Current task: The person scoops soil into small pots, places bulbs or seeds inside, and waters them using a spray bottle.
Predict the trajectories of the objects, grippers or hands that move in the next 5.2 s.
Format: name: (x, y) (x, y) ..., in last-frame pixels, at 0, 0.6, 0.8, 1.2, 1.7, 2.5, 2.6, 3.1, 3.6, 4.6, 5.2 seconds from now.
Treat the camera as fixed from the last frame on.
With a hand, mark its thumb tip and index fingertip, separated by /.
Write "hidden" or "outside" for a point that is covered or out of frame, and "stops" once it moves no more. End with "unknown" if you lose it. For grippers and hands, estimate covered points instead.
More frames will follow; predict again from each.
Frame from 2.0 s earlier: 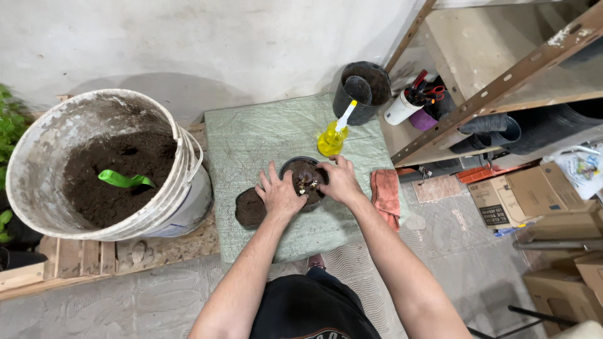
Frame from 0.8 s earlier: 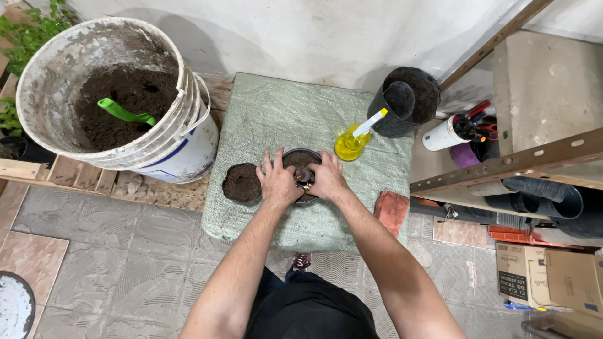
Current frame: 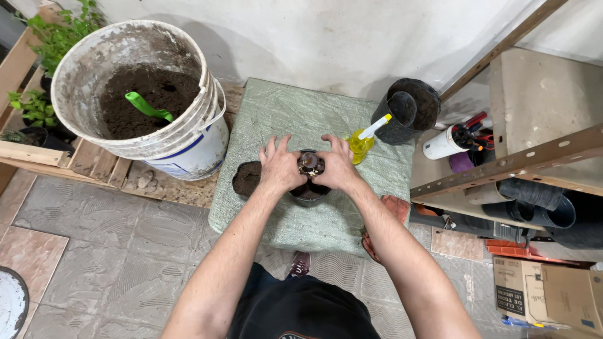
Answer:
dark sprouting bulb: (310, 164) (255, 175) (252, 178) (255, 175) (257, 179) (258, 177) (256, 179) (258, 177) (257, 181) hidden (261, 177)
left hand: (304, 180)/(301, 160) (253, 188)/(248, 169) (249, 193)/(245, 176) (248, 192)/(245, 176) (249, 192)/(250, 175) (248, 189)/(252, 167) (248, 190)/(252, 169) (243, 185)/(246, 171) (243, 187)/(248, 174) (131, 59)/(150, 60) (77, 16)/(118, 26)
right hand: (313, 180)/(313, 162) (260, 188)/(261, 169) (255, 196)/(258, 177) (260, 194)/(265, 178) (259, 194)/(267, 182) (260, 192)/(271, 176) (258, 193)/(269, 176) (263, 192)/(271, 180) (262, 195)/(271, 184) (108, 66)/(112, 40) (88, 52)/(106, 42)

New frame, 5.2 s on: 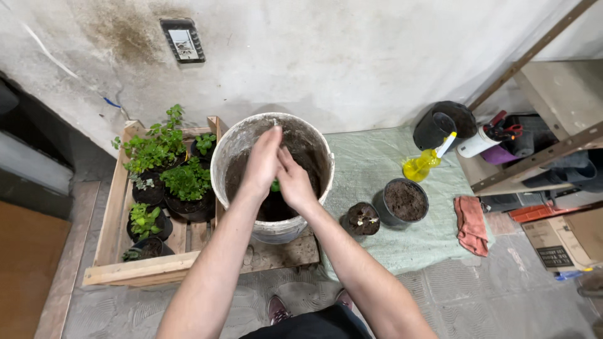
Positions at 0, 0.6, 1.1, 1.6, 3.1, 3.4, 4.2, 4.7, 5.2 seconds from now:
black plastic plant pot: (402, 202) (402, 202) (402, 202) (402, 202) (353, 147) stops
green plastic trowel: (275, 186) (275, 186) (275, 186) (275, 186) hidden hidden (270, 151) (281, 158) (274, 150)
left hand: (277, 129)/(281, 128) (279, 144)/(276, 128) (338, 164)/(334, 134) (415, 175)/(399, 177) (322, 125)/(318, 123) (318, 133)/(315, 128) (263, 154)/(263, 146) (274, 155)/(274, 152) (369, 186)/(323, 143)
right hand: (275, 154)/(272, 143) (282, 129)/(267, 124) (360, 140)/(331, 129) (462, 183)/(446, 184) (373, 178)/(381, 124) (349, 187)/(383, 129) (346, 186)/(372, 138) (347, 187)/(374, 142) (343, 196)/(348, 150)

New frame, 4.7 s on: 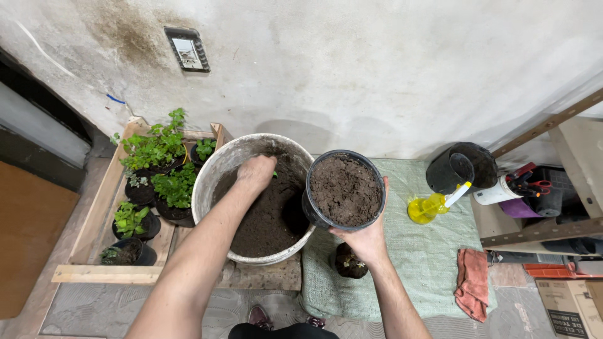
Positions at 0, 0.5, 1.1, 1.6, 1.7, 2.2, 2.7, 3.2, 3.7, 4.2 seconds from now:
black plastic plant pot: (344, 191) (344, 187) (286, 205) (273, 211) (262, 215) (263, 208) (264, 215) (260, 203) (248, 207) (246, 200)
green plastic trowel: (274, 173) (261, 169) (261, 169) (261, 169) (261, 169) (261, 169) (261, 169) (261, 169) (261, 169) (272, 159)
left hand: (268, 169)/(269, 166) (346, 234)/(309, 174) (271, 204)/(308, 208) (251, 213)/(304, 211) (249, 216)/(300, 214) (251, 218)/(282, 229) (240, 192)/(238, 194) (269, 238)/(230, 177) (259, 236)/(224, 182) (258, 220)/(218, 189)
right hand: (327, 226)/(365, 181) (323, 233)/(338, 183) (284, 223)/(269, 164) (268, 228)/(261, 183) (271, 243)/(254, 189) (278, 222)/(255, 178) (275, 230)/(253, 183) (236, 202)/(252, 160) (260, 202)/(273, 174) (274, 159)/(273, 149)

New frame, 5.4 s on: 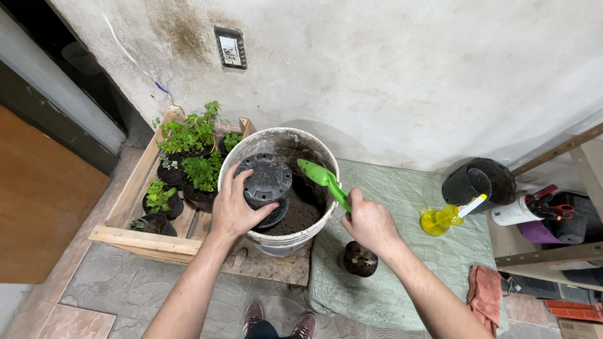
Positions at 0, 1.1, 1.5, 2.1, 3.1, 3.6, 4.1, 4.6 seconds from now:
black plastic plant pot: (264, 186) (275, 179) (273, 178) (258, 156) (275, 158) (277, 157) (271, 153) (263, 151)
green plastic trowel: (326, 182) (327, 202) (327, 206) (344, 207) (300, 178) (295, 175) (279, 181) (281, 185)
left hand: (274, 206)/(249, 171) (275, 205)/(268, 168) (276, 205)/(267, 168) (233, 134)/(241, 139) (252, 129)/(258, 137) (251, 127)/(259, 136) (244, 122)/(256, 135) (237, 121)/(249, 131)
right hand: (345, 218)/(350, 207) (333, 246)/(338, 224) (333, 249)/(336, 224) (347, 266)/(356, 238) (309, 216)/(312, 194) (302, 211)/(303, 189) (293, 217)/(292, 193) (300, 222)/(298, 203)

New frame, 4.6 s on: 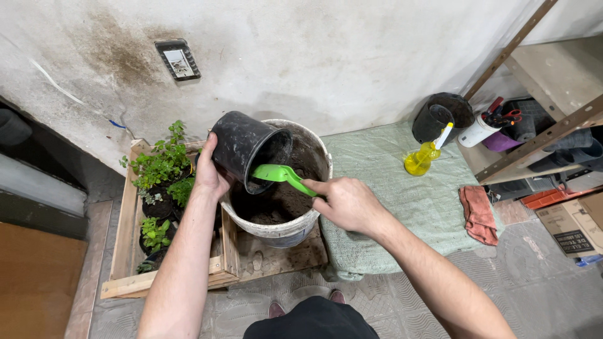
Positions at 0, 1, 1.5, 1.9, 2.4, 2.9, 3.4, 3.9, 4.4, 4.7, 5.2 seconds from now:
black plastic plant pot: (251, 151) (255, 151) (255, 153) (260, 153) (240, 141) (245, 142) (259, 152) (248, 151) (253, 155) stops
green plastic trowel: (284, 174) (307, 177) (310, 179) (289, 168) (265, 172) (277, 154) (279, 176) (277, 155) (281, 158) (271, 175) (279, 168)
left hand: (216, 130)/(230, 137) (250, 143)/(233, 125) (254, 145)/(231, 135) (224, 132)/(236, 138) (197, 133)/(222, 136) (204, 131)/(223, 135) (219, 130)/(229, 132) (209, 125)/(226, 135) (215, 127)/(230, 141) stops
right hand: (315, 200)/(305, 185) (330, 207)/(322, 190) (332, 207)/(323, 188) (314, 189)/(300, 170) (295, 198)/(280, 183) (301, 191)/(288, 167) (295, 201)/(280, 182) (298, 195)/(286, 171) (297, 199)/(289, 177) (291, 205)/(283, 187) (297, 198)/(289, 182)

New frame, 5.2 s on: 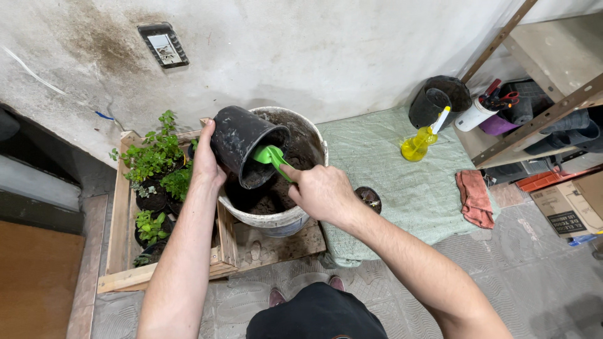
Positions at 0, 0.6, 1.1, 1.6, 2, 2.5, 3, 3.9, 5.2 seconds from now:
green plastic trowel: (275, 158) (296, 169) (301, 167) (275, 149) (276, 160) (279, 153) (277, 140) (312, 169) (290, 142)
left hand: (211, 117)/(225, 129) (233, 130)/(225, 126) (246, 134)/(227, 122) (202, 121)/(237, 132) (192, 125)/(223, 133) (207, 122)/(227, 133) (204, 124)/(226, 134) (247, 135)/(220, 124) (204, 122)/(218, 128)
right hand: (294, 189)/(286, 172) (311, 195)/(304, 175) (319, 198)/(312, 179) (297, 189)/(289, 162) (304, 191)/(294, 171) (304, 181)/(295, 163) (300, 177)/(290, 150) (331, 197)/(326, 178) (302, 183)/(296, 163)

